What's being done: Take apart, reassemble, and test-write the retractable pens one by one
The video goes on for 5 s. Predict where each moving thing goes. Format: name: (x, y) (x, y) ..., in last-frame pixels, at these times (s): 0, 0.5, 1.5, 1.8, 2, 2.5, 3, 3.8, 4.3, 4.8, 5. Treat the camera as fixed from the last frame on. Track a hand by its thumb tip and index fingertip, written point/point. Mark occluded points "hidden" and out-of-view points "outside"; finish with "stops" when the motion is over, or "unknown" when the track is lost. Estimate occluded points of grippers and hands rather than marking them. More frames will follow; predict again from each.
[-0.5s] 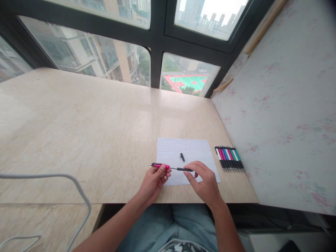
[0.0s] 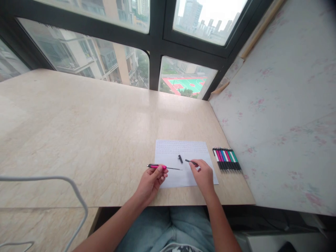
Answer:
pink pen barrel: (157, 166) (159, 167) (158, 166) (159, 167) (161, 168) (157, 165) (161, 167) (158, 167) (158, 168) (164, 172) (165, 174)
black pen front tube: (191, 162) (185, 159) stops
thin ink refill: (174, 169) (175, 170) (176, 170) (176, 171) (177, 175) (191, 160) (188, 163) stops
left hand: (163, 167)/(164, 168) (165, 168)/(166, 168) (164, 167)/(164, 165) (165, 168)/(165, 166) (167, 170)/(167, 168) (164, 166)/(163, 165) (166, 170)/(166, 170) (166, 169)/(165, 169) (166, 169)/(165, 169) (169, 175)/(169, 175) (170, 178)/(170, 177)
right hand: (192, 162)/(190, 162) (190, 163)/(185, 166) (189, 157)/(188, 159) (189, 160)/(186, 162) (178, 177)/(175, 179) (194, 166)/(193, 168) (174, 170)/(169, 172) (189, 165)/(188, 164) (191, 160)/(189, 158) (170, 181)/(167, 175) (171, 179)/(169, 177)

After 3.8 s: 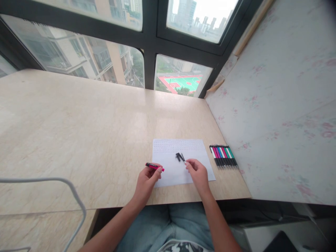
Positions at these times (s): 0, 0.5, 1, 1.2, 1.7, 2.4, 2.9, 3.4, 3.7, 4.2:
pink pen barrel: (155, 167) (155, 167) (162, 171) (163, 173) (192, 159) (190, 160) (190, 160) (190, 160) (190, 160) (191, 156)
left hand: (163, 168)/(162, 168) (163, 168)/(162, 168) (167, 174)/(166, 174) (168, 177)/(167, 176) (167, 177)/(168, 175) (168, 178)/(170, 183) (177, 186)/(174, 197) (176, 183)/(174, 193) (167, 174)/(169, 184) (167, 174)/(169, 179)
right hand: (186, 163)/(185, 162) (188, 158)/(186, 156) (168, 180)/(165, 174) (169, 178)/(166, 176) (196, 166)/(195, 165) (198, 174)/(194, 184) (178, 182)/(179, 196) (176, 180)/(177, 194) (185, 170)/(185, 181) (191, 162)/(192, 164)

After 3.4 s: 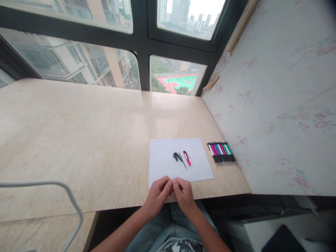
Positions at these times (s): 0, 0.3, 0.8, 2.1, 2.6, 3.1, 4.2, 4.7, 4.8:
pink pen barrel: (187, 158) (187, 158) (187, 155) (156, 168) (158, 170) (152, 165) stops
left hand: (173, 182)/(172, 193) (164, 174)/(166, 184) (163, 174)/(166, 179) (159, 168)/(161, 168) (160, 170)/(162, 170) (154, 165)/(156, 164) stops
right hand: (173, 180)/(175, 193) (182, 169)/(182, 180) (188, 161)/(189, 162) (188, 165)/(188, 165) (187, 166)/(187, 170) (185, 171)/(184, 169) (188, 165)/(187, 166) (185, 156)/(184, 157) (185, 158)/(184, 159)

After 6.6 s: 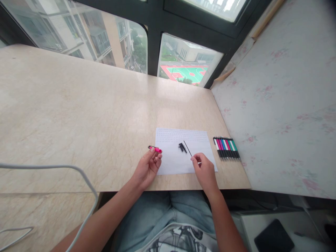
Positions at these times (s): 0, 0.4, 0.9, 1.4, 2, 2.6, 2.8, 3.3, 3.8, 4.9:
pink pen barrel: (155, 149) (152, 147) (158, 151) (160, 153) (154, 149) (152, 147) (152, 147) (155, 148) (159, 152) (163, 155)
black pen front tube: (184, 148) (184, 148) (184, 148) (184, 148) (183, 147) (185, 155) (184, 153) (178, 153) (176, 156) (176, 160)
thin ink refill: (188, 150) (175, 157) (174, 158) (174, 160) (166, 153) (165, 150) (166, 150) (167, 151) hidden hidden
left hand: (154, 149)/(156, 150) (153, 147)/(154, 148) (161, 151)/(162, 150) (164, 155)/(163, 152) (156, 152)/(156, 148) (154, 149)/(154, 146) (155, 149)/(154, 146) (158, 150)/(157, 147) (162, 153)/(162, 150) (167, 157)/(166, 155)
right hand: (193, 158)/(192, 161) (187, 162)/(182, 161) (184, 163)/(178, 161) (184, 158)/(177, 157) (186, 152)/(185, 151) (190, 156)/(187, 156) (190, 155)/(186, 154) (184, 156)/(180, 153) (179, 159)/(176, 157) (181, 158)/(178, 170)

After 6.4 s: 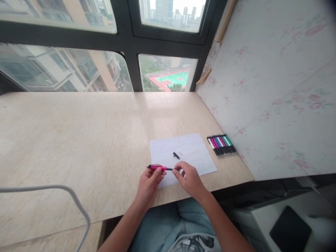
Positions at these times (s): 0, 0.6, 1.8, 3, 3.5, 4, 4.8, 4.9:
black rubber pen grip: (176, 155) (176, 155) (176, 155) (179, 155) (181, 165) (179, 167) (170, 171) (169, 170)
left hand: (161, 169)/(161, 166) (162, 169)/(162, 167) (160, 169)/(161, 166) (156, 166)/(155, 165) (154, 166)/(154, 164) (157, 167)/(156, 165) (162, 170)/(160, 168) (162, 170)/(159, 168)
right hand: (174, 169)/(175, 172) (177, 166)/(177, 176) (173, 172)/(173, 177) (182, 157)/(181, 158) (183, 167)/(181, 166) (181, 169)/(180, 166) (178, 165)/(175, 166) (182, 159)/(180, 158)

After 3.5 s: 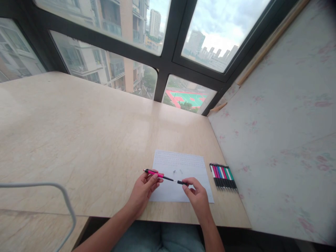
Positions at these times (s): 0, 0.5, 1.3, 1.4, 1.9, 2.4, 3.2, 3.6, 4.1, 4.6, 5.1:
black rubber pen grip: (182, 183) (180, 184) (171, 185) (170, 184) (167, 180) (167, 179) (169, 181) (182, 181) (184, 176) (180, 181) hidden
small pen spring: (181, 172) (181, 172) (181, 172) (181, 172) (181, 172) (176, 182) hidden hidden hidden hidden hidden
left hand: (158, 175)/(157, 173) (160, 176)/(158, 174) (164, 181)/(161, 179) (163, 181)/(160, 178) (161, 176)/(158, 174) (160, 177)/(158, 174) (162, 178)/(161, 176) (158, 174)/(158, 173) (161, 177)/(158, 174) (163, 180)/(162, 177) (162, 179)/(161, 178)
right hand: (183, 186)/(181, 183) (181, 187)/(180, 184) (179, 182)/(176, 181) (184, 177)/(181, 175) (184, 172)/(182, 174) (179, 183)/(176, 184) (178, 176)/(172, 183) (183, 183)/(181, 181) (185, 175)/(185, 174) (176, 185)/(173, 190) (172, 188)/(172, 181)

